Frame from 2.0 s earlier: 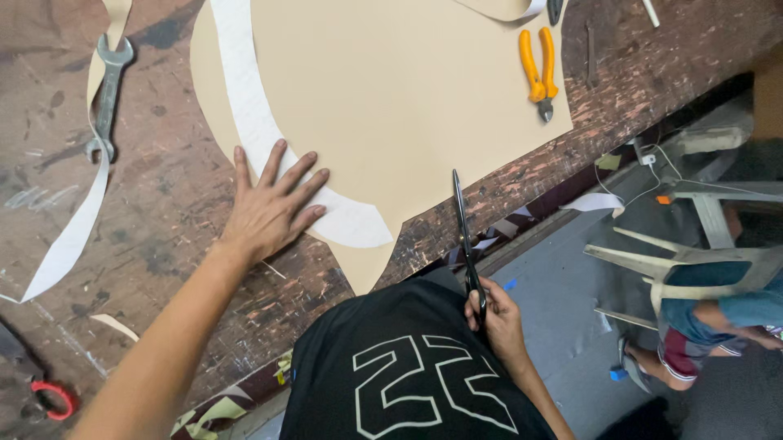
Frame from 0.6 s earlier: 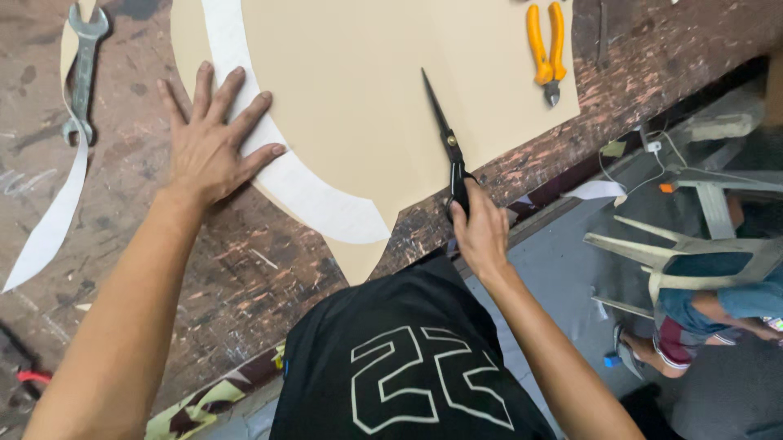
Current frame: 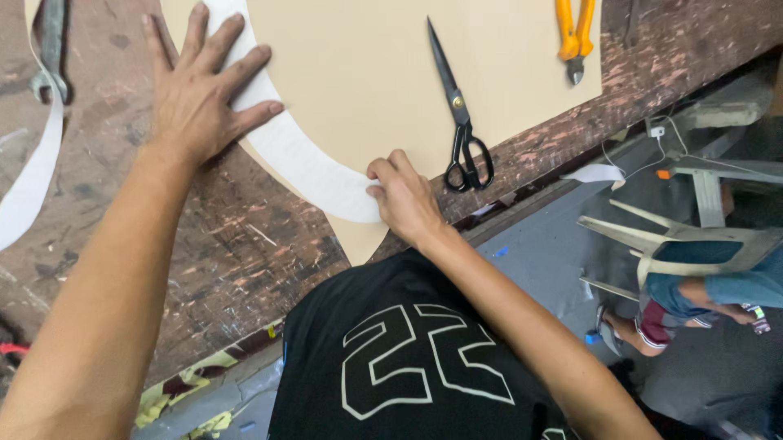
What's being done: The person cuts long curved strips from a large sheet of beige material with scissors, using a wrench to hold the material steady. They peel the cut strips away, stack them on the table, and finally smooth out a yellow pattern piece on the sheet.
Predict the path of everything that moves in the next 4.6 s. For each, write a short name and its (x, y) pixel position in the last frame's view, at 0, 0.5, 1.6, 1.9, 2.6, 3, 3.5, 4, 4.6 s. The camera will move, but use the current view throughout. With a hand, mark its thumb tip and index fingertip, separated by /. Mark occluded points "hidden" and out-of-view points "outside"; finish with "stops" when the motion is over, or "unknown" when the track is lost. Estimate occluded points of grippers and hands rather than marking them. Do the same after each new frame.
curved white strip with square end: (263, 104) (251, 97) (248, 82) (236, 61) (243, 69) (244, 77) (246, 84) (238, 66) (238, 66)
left hand: (280, 109)/(263, 58) (280, 106)/(265, 57) (270, 91)/(254, 43) (231, 9)/outside outside outside (257, 144)/(248, 122) (348, 217)/(346, 187) (345, 217)/(343, 187)
right hand: (371, 189)/(372, 176) (368, 186)/(374, 175) (363, 187)/(368, 170) (359, 187)/(362, 169) (363, 189)/(363, 173) (369, 190)/(370, 171) (387, 189)/(385, 170) (391, 240)/(382, 226) (384, 218)/(375, 208)

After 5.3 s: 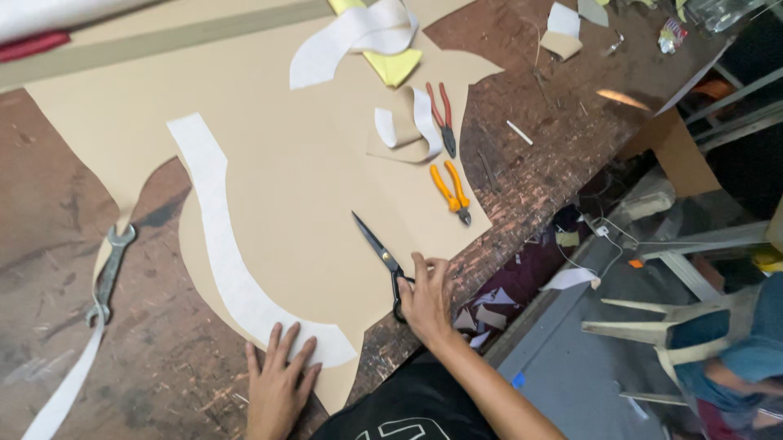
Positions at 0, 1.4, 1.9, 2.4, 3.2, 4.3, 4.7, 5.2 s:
black tailor scissors: (390, 263) (517, 165) stops
narrow curved white strip with beige back: (416, 125) (431, 175) (422, 206) (304, 218) (311, 241) (485, 93) stops
curved white strip with beige back: (343, 34) (343, 34) (343, 34) (343, 34) (343, 34) (349, 29) (371, 57) (359, 182)
left hand: (316, 368)/(311, 339) (426, 216)/(417, 215) (425, 315)/(419, 315) (344, 304)/(326, 308) (386, 300)/(375, 287) (301, 99)/(285, 93) (351, 150)/(356, 166) (387, 304)/(382, 306)
right hand: (401, 283)/(413, 256) (448, 177)/(432, 207) (413, 110)/(397, 118) (253, 79)/(257, 86) (292, 173)/(282, 167) (438, 199)/(433, 192) (422, 192)/(412, 189) (352, 155)/(357, 132)

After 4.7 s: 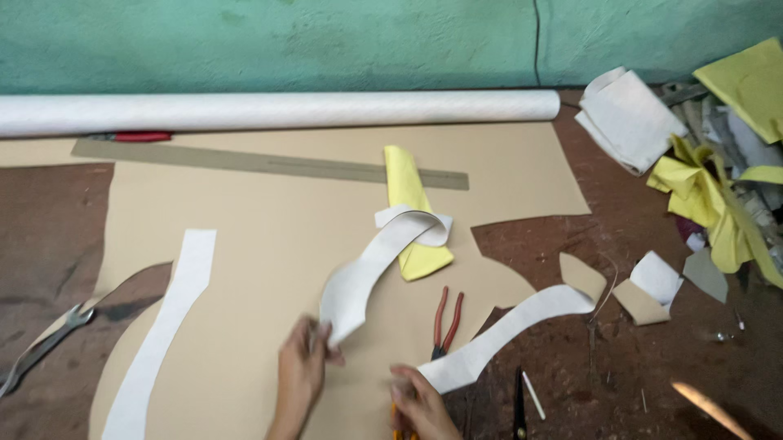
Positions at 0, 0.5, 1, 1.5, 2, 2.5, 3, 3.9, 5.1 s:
curved white strip with beige back: (373, 259) (321, 357) (309, 365) (351, 388) (215, 386) (197, 385) (202, 373) (205, 374) (197, 377)
left hand: (325, 325)/(325, 340) outside outside outside outside outside outside outside outside
right hand: (395, 390)/(393, 375) (346, 313)/(368, 288) (386, 257)/(386, 253) (455, 256)/(453, 252) (315, 210)/(310, 208) (275, 252)/(258, 236) (282, 242)/(278, 233) (291, 247)/(289, 241) (272, 235)/(268, 233)

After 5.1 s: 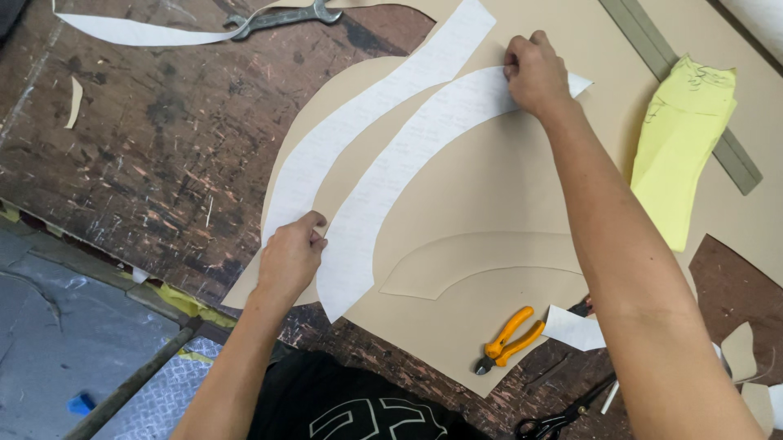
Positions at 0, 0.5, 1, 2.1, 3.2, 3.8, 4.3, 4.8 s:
curved white strip with beige back: (394, 165) (397, 162) (417, 139) (419, 156) stops
curved white strip with beige back: (489, 249) (489, 249) (489, 249) (513, 247) (568, 359) (449, 211) (463, 201) (476, 188)
left hand: (321, 242)/(321, 223) (328, 238)/(327, 222) (357, 243)/(357, 209) (425, 288)/(428, 250) (537, 345)/(531, 224) (393, 282)/(389, 257) (402, 262)/(406, 228) (411, 249)/(413, 224)
right hand: (512, 69)/(512, 63) (522, 62)/(523, 56) (530, 63)/(530, 48) (584, 262)/(599, 236) (537, 316)/(550, 265) (562, 150)/(568, 146) (587, 138)/(586, 142) (595, 137)/(592, 137)

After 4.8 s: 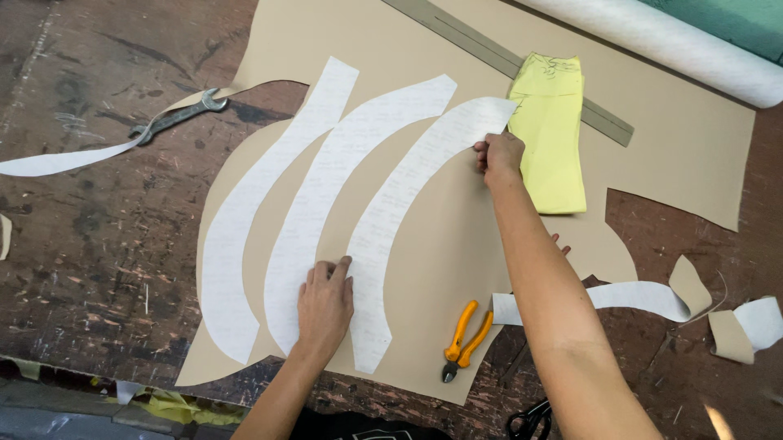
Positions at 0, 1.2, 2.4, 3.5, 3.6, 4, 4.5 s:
curved white strip with beige back: (389, 208) (376, 215) (387, 202) (362, 217) (359, 219) (362, 221) (385, 193)
left hand: (350, 280)/(346, 257) (329, 245)/(329, 223) (389, 228)/(412, 210) (382, 213)/(412, 185) (383, 212)/(411, 184) (389, 202)/(417, 172) (429, 158)/(450, 134)
right hand: (489, 138)/(486, 138) (423, 247)/(433, 227) (348, 323)/(373, 309) (359, 328)/(369, 325) (358, 331)/(372, 326) (333, 361)/(354, 344) (329, 359)/(350, 344)

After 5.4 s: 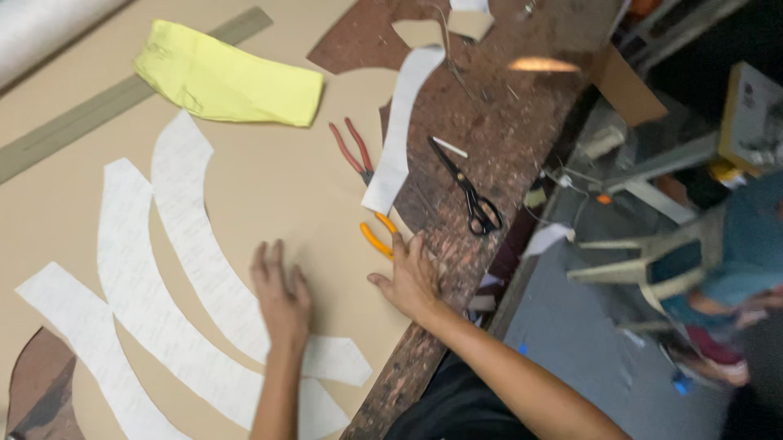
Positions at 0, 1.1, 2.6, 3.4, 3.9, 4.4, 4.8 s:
orange-handled cutting pliers: (383, 238) (490, 113) (481, 125) stops
narrow curved white strip with beige back: (399, 116) (377, 202) (302, 238) (274, 255) (267, 263) (255, 255) (251, 241)
left hand: (296, 271)/(279, 241) (384, 292)/(350, 284) (370, 272)/(338, 272) (343, 260)/(309, 256) (324, 258)/(289, 262) (322, 252)/(286, 248) (312, 237)/(274, 237)
right hand: (375, 278)/(400, 231) (473, 138)/(485, 108) (255, 153)/(259, 150) (234, 143)/(238, 139) (241, 140)/(244, 137) (248, 134)/(256, 133) (244, 119)/(255, 110)

